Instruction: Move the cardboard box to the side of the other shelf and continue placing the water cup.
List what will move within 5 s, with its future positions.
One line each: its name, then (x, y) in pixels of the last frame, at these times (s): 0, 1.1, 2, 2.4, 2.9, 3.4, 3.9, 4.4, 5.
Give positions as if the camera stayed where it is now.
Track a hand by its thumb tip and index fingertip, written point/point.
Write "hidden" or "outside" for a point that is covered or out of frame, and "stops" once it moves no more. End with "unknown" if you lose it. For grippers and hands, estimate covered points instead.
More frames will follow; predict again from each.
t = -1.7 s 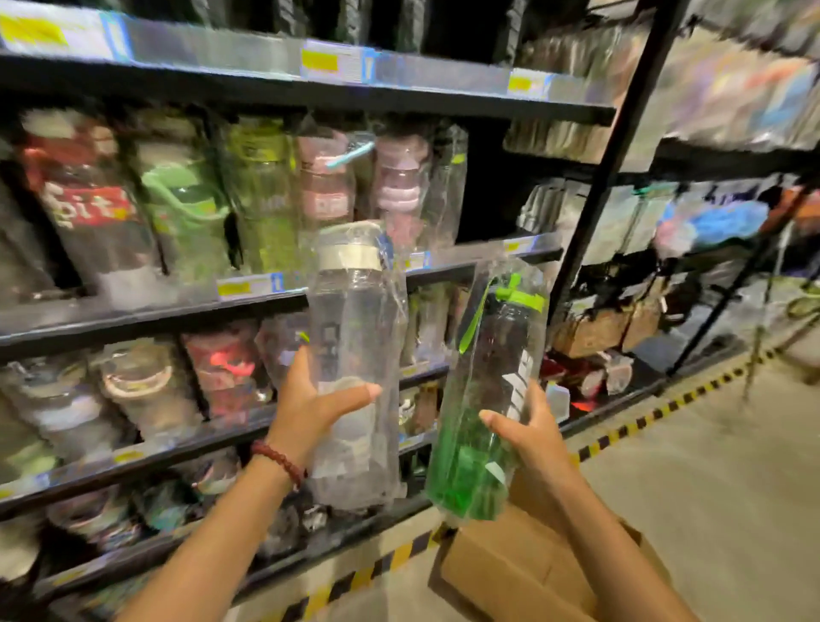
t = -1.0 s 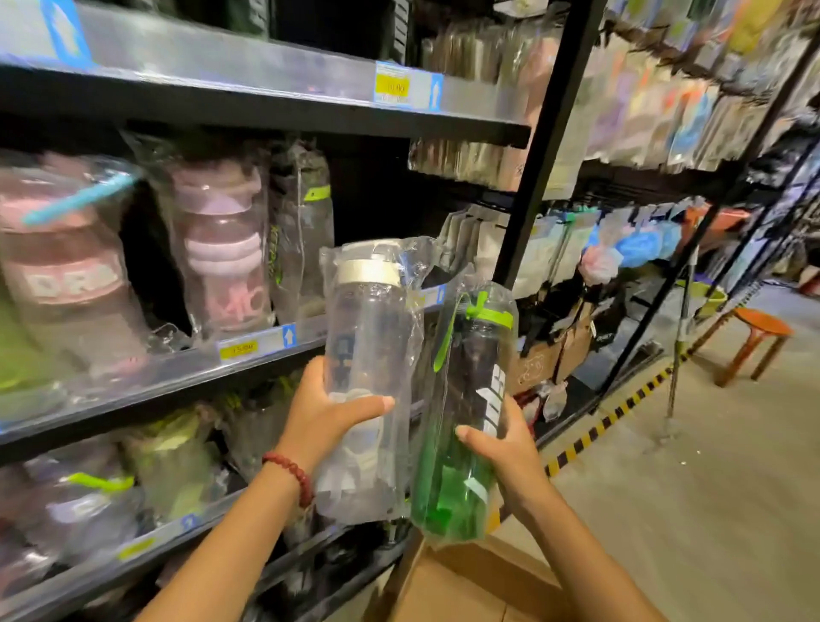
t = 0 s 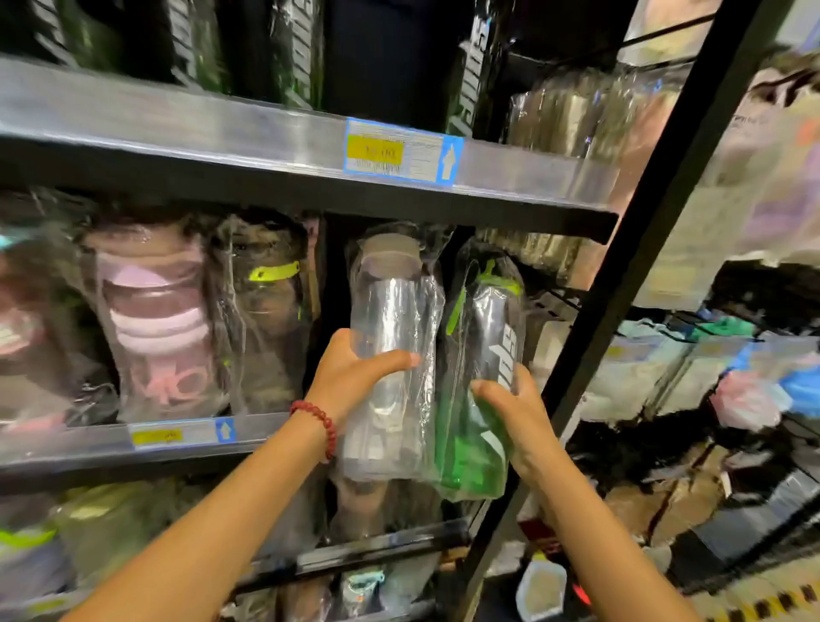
clear bottle with cream lid: (389, 355) (378, 305) (378, 301) (373, 293) (371, 286) (376, 290) (365, 298) hidden hidden
black and green sport bottle: (480, 375) (477, 310) (467, 311) (457, 303) (447, 294) (451, 299) (434, 314) hidden hidden
left hand: (427, 355)/(387, 336) (394, 326)/(340, 292) (391, 362)/(355, 368) (382, 355)/(346, 354) (366, 348)/(343, 350) (386, 346)/(350, 344) (164, 581)/(113, 525) unknown
right hand: (463, 377)/(484, 353) (476, 296)/(469, 296) (430, 358)/(473, 313) (428, 357)/(475, 306) (418, 346)/(449, 317) (429, 350)/(464, 317) (233, 534)/(242, 467) outside unknown

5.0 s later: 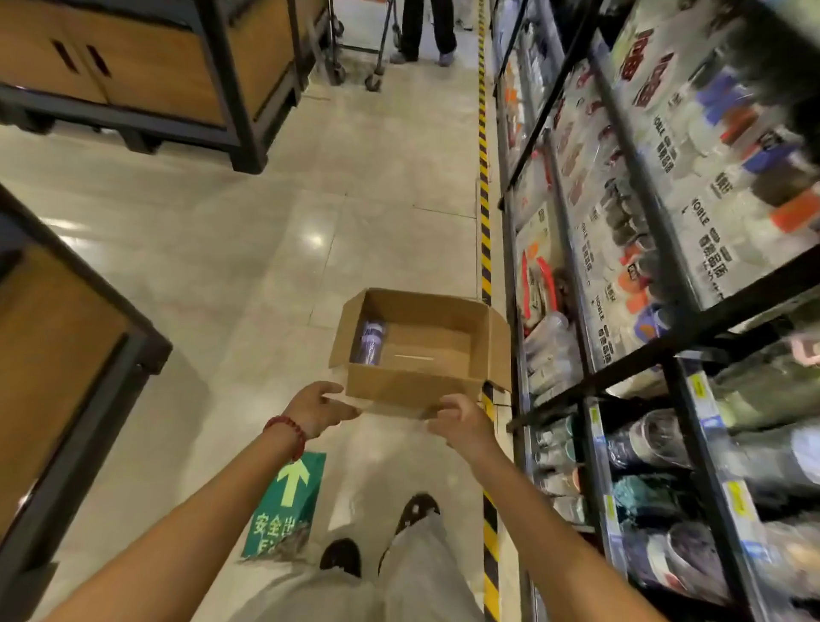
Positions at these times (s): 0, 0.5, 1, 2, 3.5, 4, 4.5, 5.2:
purple Hi bottle: (370, 344) (370, 344) (370, 344) (391, 323) outside hidden hidden hidden
left hand: (362, 409)/(345, 389) (372, 308)/(360, 306) (368, 325)/(352, 313) (363, 317)/(350, 308) outside unknown
right hand: (429, 426)/(439, 403) (409, 314)/(416, 308) (375, 338)/(383, 337) (380, 331)/(401, 321) outside unknown

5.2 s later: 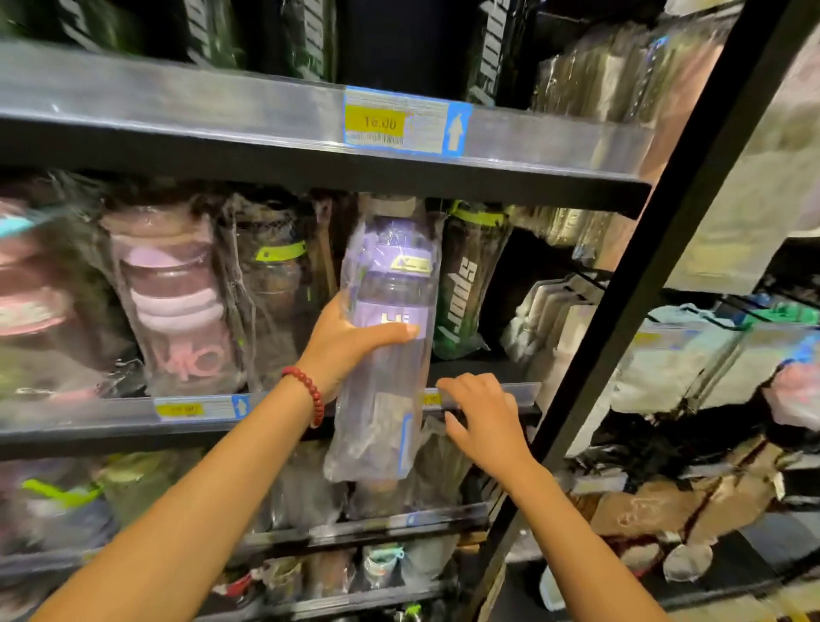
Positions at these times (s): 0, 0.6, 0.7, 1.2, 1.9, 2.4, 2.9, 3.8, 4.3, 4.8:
purple Hi bottle: (386, 346) (401, 304) (403, 304) (404, 294) (400, 292) (388, 295) (392, 293) (397, 305) stops
left hand: (420, 333)/(402, 288) (435, 272)/(387, 242) (432, 275)/(400, 245) (429, 282)/(408, 252) (423, 304)/(406, 272) (424, 329)/(367, 299) (407, 352)/(364, 307) (353, 375)/(323, 342) (167, 381)/(120, 343) (206, 366)/(160, 316)
right hand: (445, 408)/(437, 380) (448, 413)/(438, 377) (454, 417)/(444, 376) (454, 421)/(459, 384) (450, 419)/(459, 385) (445, 421)/(460, 384) (446, 425)/(460, 386) (441, 414)/(451, 367) (255, 366)/(306, 304) (253, 352)/(313, 325)

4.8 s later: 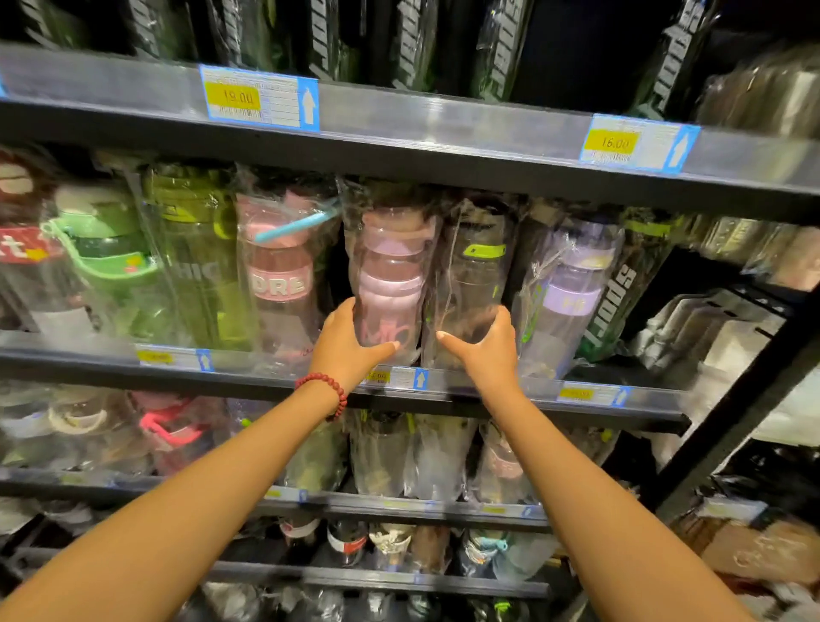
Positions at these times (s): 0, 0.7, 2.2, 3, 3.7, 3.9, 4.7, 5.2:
smoky Hi bottle with lime latch: (471, 285) (468, 288) (461, 284) (461, 286) (454, 293) stops
left hand: (400, 342)/(360, 297) (409, 332)/(364, 315) (411, 328)/(362, 311) (391, 338)/(375, 296) (208, 310)/(164, 285) (223, 314)/(174, 281) (247, 320)/(194, 297) (244, 324)/(199, 300)
right hand: (435, 334)/(479, 316) (444, 341)/(471, 317) (430, 342)/(477, 314) (435, 347)/(466, 315) (296, 351)/(320, 306) (266, 328)/(328, 279) (266, 319)/(315, 307) (260, 317)/(311, 295)

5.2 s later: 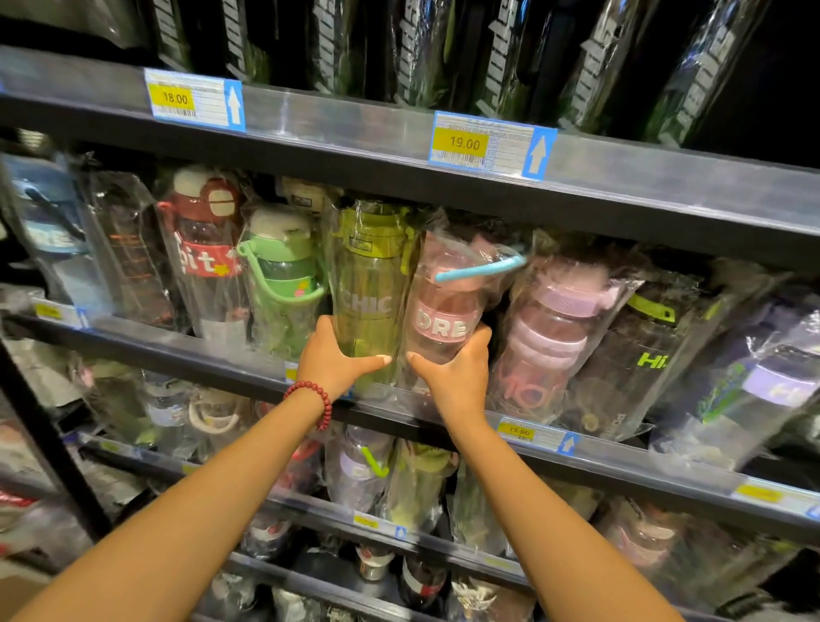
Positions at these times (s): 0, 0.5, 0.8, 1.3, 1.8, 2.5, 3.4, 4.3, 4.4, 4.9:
pink bottle with blue handle: (445, 318) (444, 316) (446, 318) (421, 315) stops
clear bottle with red rabbit label: (208, 260) (208, 260) (208, 260) (208, 260) (213, 259) (215, 259) (209, 257) (193, 257) (191, 256) (161, 256)
light green bottle with loop handle: (282, 282) (282, 282) (282, 282) (282, 282) (283, 281) (278, 281) (275, 283) (273, 285) (273, 284) (221, 268)
left hand: (390, 357)/(346, 326) (391, 355)/(348, 327) (360, 371)/(337, 315) (206, 313)/(168, 273) (240, 305)/(212, 267) (237, 308)/(229, 269) (234, 306)/(228, 270) (230, 305)/(204, 282) (229, 304)/(202, 283) (96, 278)/(80, 266)
right hand: (407, 353)/(458, 335) (406, 349)/(458, 333) (409, 351)/(459, 329) (293, 359)/(329, 336) (247, 288)/(322, 257) (261, 285)/(322, 251) (257, 272)/(313, 236) (257, 275)/(310, 242) (257, 273)/(310, 239) (186, 282)/(204, 248)

